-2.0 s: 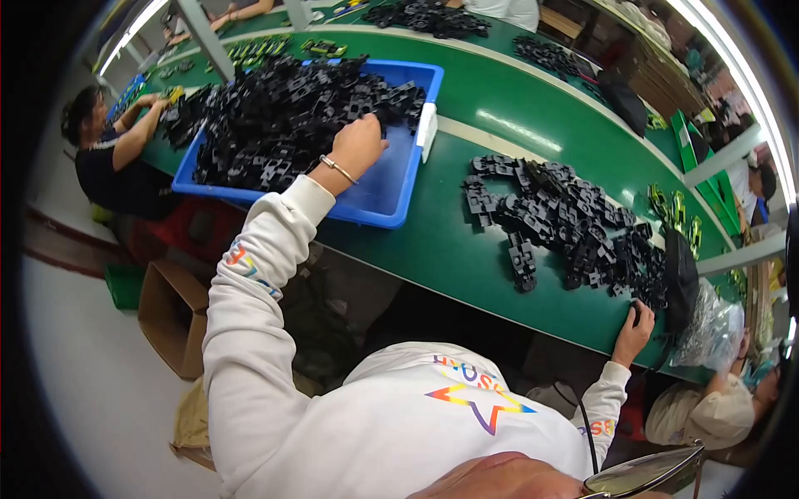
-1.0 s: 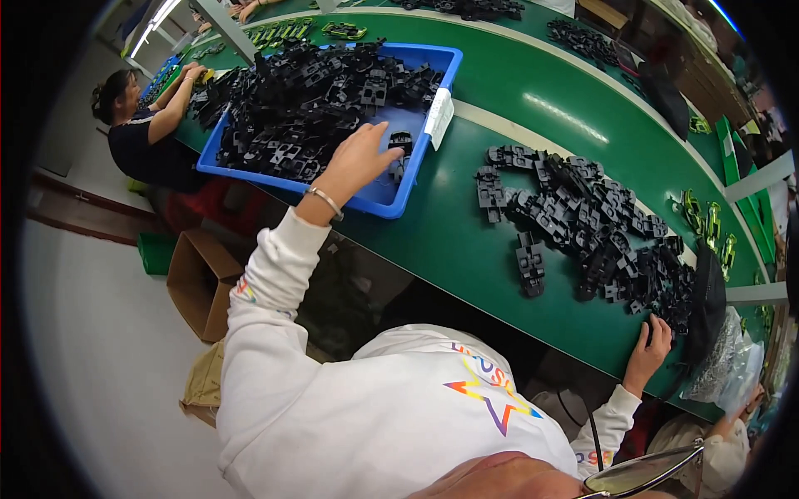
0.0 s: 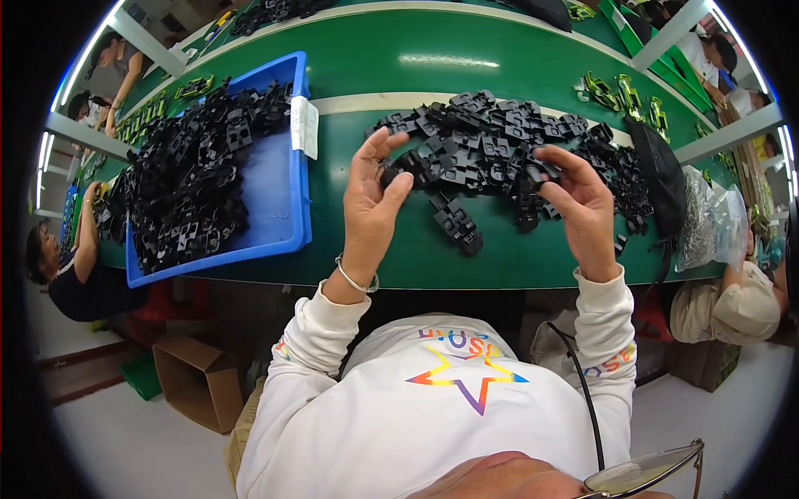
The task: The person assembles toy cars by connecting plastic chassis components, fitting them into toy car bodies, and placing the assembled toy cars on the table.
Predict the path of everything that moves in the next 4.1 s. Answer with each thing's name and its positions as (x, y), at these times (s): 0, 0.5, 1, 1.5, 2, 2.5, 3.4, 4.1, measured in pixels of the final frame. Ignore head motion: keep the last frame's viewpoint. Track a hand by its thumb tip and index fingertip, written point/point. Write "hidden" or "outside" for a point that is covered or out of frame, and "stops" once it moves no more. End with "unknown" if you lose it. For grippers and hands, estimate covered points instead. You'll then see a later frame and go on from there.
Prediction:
black plastic chassis: (397, 172) (438, 177) (450, 183) (455, 182) (445, 183) (432, 169) hidden hidden
small black plastic insert: (539, 172) (461, 168) (464, 171) (466, 168) hidden hidden hidden hidden
left hand: (410, 171)/(398, 140) (417, 169)/(426, 155) (437, 167)/(445, 161) (440, 163)/(453, 159) (461, 201)/(445, 164) (442, 181)/(426, 153) (245, 176)/(240, 162) (210, 194)/(205, 185)
right hand: (553, 182)/(550, 154) (477, 183)/(458, 162) (479, 182)/(471, 165) (478, 176)/(474, 162) (467, 179)/(467, 170) (494, 165)/(484, 156) (626, 251)/(630, 241) (614, 240)/(621, 225)

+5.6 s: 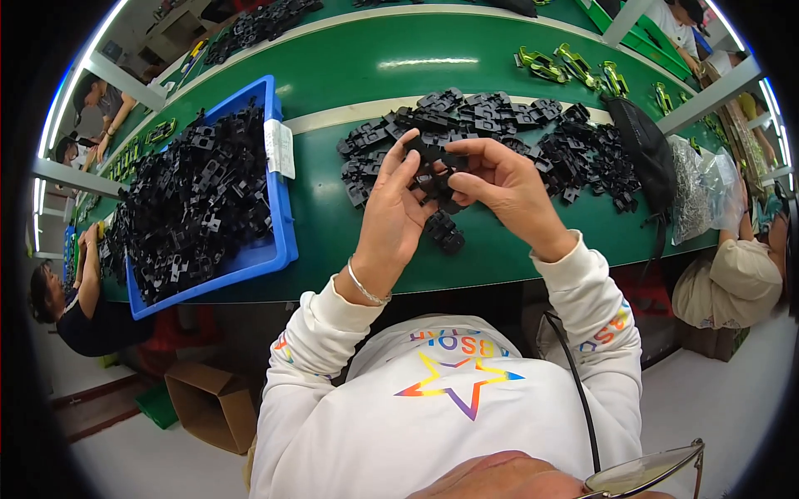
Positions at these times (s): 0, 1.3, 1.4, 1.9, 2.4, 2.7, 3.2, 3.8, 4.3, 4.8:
black plastic chassis: (433, 170) (442, 175) (440, 173) (438, 166) (441, 176) (446, 183) (448, 191) (457, 204) (459, 204) (449, 210)
left hand: (419, 164)/(416, 134) (421, 154)/(425, 166) (436, 158)/(426, 163) (444, 169)/(426, 149) (418, 154)/(415, 156) (426, 148)/(426, 152) (433, 155)/(432, 162) (444, 174)/(442, 176) (480, 226)/(456, 187) (466, 224)/(459, 192)
right hand: (456, 178)/(447, 150) (451, 176)/(445, 145) (451, 179)/(445, 149) (451, 184)/(448, 149) (445, 189)/(444, 159) (459, 181)/(444, 173) (450, 186)/(447, 190) (468, 197)/(469, 202) (493, 193)/(483, 201) (479, 202)/(474, 212)

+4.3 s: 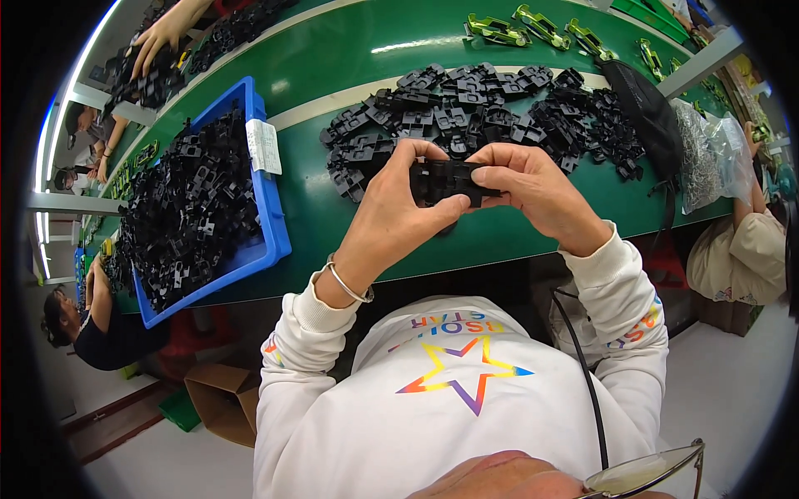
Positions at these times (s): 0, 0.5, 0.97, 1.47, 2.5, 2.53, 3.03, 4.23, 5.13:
black plastic chassis: (447, 182) (438, 190) (439, 192) (425, 175) (360, 214) stops
black plastic chassis: hidden hidden hidden hidden hidden hidden (204, 224) (410, 180) (456, 173)
small black plastic insert: hidden hidden hidden hidden (624, 181) (624, 181) (622, 177) (588, 150) (572, 148)
left hand: (465, 203)/(437, 165) (448, 202)/(441, 169) (447, 206)/(440, 169) (431, 180)/(421, 159) (243, 241)/(230, 227) (241, 242)/(226, 227) (224, 226)/(198, 217) (358, 114)/(391, 126) (406, 120)/(417, 134)
right hand: (474, 167)/(466, 176) (459, 178)/(457, 189) (456, 189)/(459, 194) (459, 173)/(451, 165) (615, 180)/(617, 168) (615, 180)/(617, 167) (619, 180)/(621, 167) (587, 157)/(590, 144) (575, 153)/(577, 142)

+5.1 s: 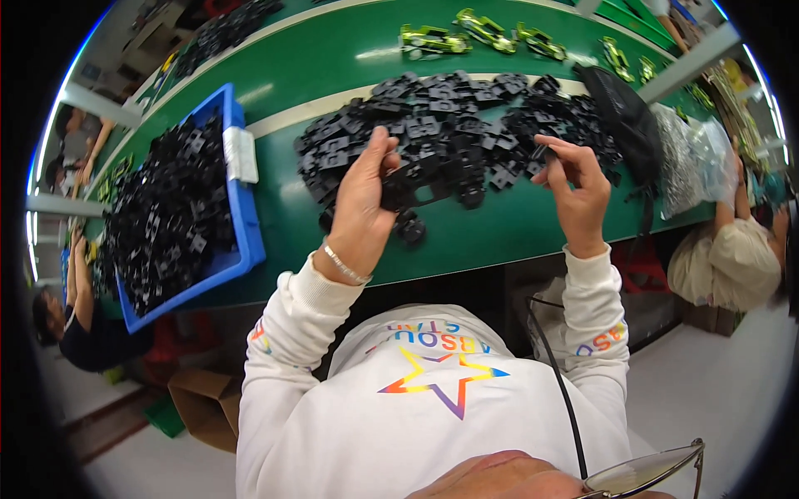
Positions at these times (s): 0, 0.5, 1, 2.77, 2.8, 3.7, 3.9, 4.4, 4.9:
black plastic chassis: (424, 182) (412, 195) (418, 197) (424, 168) (425, 166) (409, 160) (427, 157) (469, 143) (499, 94)
metallic green toy car body: (433, 42) (433, 42) (433, 42) (433, 42) (433, 42) (433, 42) (433, 42) (433, 42) (389, 35)
small black plastic insert: (542, 155) (416, 165) (419, 168) hidden hidden hidden hidden hidden hidden
left hand: (375, 130)/(386, 143) (382, 128)/(400, 148) (400, 128)/(415, 150) (451, 203)/(426, 151) (451, 203)/(423, 153) (416, 181)/(390, 137) (367, 172)/(341, 132) (349, 77)/(327, 69) (375, 44)/(371, 56)
right hand: (545, 160)/(547, 149) (454, 192)/(454, 185) (456, 207)/(451, 197) (454, 177)/(454, 158) (456, 176)/(455, 157) (422, 194)/(424, 143) (440, 179)/(438, 128) (482, 151)/(481, 116) (518, 116)/(511, 83)

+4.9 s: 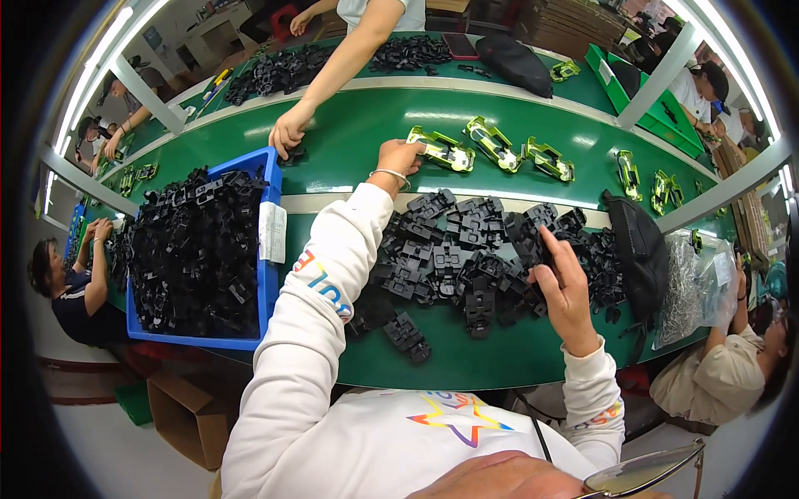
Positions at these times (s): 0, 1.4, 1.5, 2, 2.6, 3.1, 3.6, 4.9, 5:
black plastic chassis: (529, 242) (343, 284) (335, 280) (335, 268) (350, 270) (358, 269) (385, 148) (356, 140) (356, 140)
metallic green toy car body: (441, 150) (357, 271) (350, 270) (341, 270) (353, 272) (359, 272) (387, 149) (356, 142) (356, 142)
metallic green toy car body: (493, 143) (493, 143) (493, 143) (493, 143) (493, 143) (493, 143) (493, 143) (453, 129) (457, 123)
black plastic chassis: (293, 156) (293, 156) (293, 156) (293, 156) (293, 156) (293, 156) (256, 147) hidden hidden
left hand: (425, 140)/(418, 149) (298, 227)/(362, 215) (293, 227)/(358, 214) (328, 239)/(355, 211) (345, 259)/(339, 205) (334, 227)/(349, 211) (253, 137)/(243, 133) (204, 251)/(196, 217) (202, 248)/(191, 215)
right hand: (540, 269)/(543, 231) (374, 306)/(376, 244) (370, 305)/(372, 244) (381, 301)/(369, 244) (370, 274)/(370, 260) (374, 263)/(379, 262) (393, 147)/(404, 156) (457, 149)/(471, 122) (460, 146)/(475, 112)

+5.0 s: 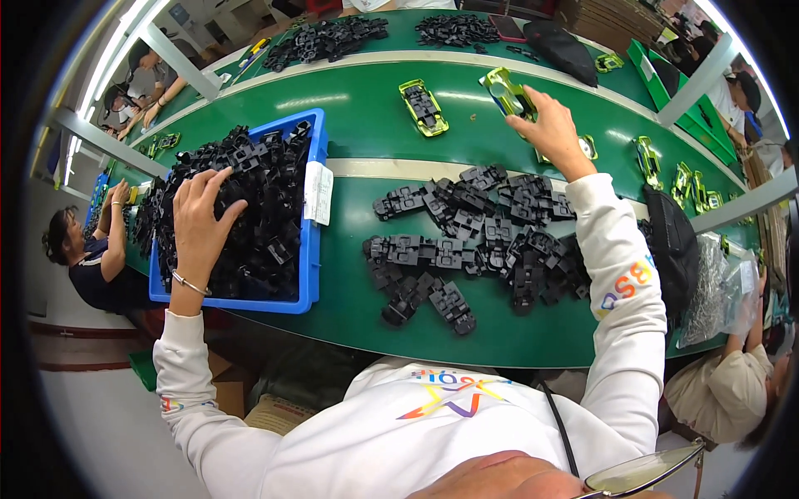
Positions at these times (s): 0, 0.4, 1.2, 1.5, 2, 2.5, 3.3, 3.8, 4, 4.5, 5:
black plastic chassis: (483, 178) (483, 178) (464, 173) (451, 172) (437, 147) (389, 207) (376, 212) (390, 208) (399, 216) (428, 235) (409, 201)
metallic green toy car body: (509, 97) (408, 227) (358, 196) (349, 195) (339, 205) (351, 221) (358, 222) (371, 223) (377, 231) (411, 250) (394, 214)
left hand: (238, 204)/(229, 170) (367, 211)/(387, 186) (331, 181)/(367, 169) (332, 181)/(364, 170) (324, 183)/(366, 166) (333, 199)/(392, 180) (328, 204)/(393, 187) (397, 214)/(400, 184) (399, 219)/(397, 187) (423, 232)/(418, 189) (407, 196)/(405, 163)
right hand: (510, 120)/(525, 89) (422, 238)/(429, 178) (487, 168)/(456, 166) (463, 168)/(470, 152) (451, 157)/(448, 135) (395, 240)/(403, 183) (393, 249)/(393, 195) (431, 248)/(414, 202) (433, 246)/(413, 207) (411, 196)/(413, 204) (431, 200)/(426, 182)

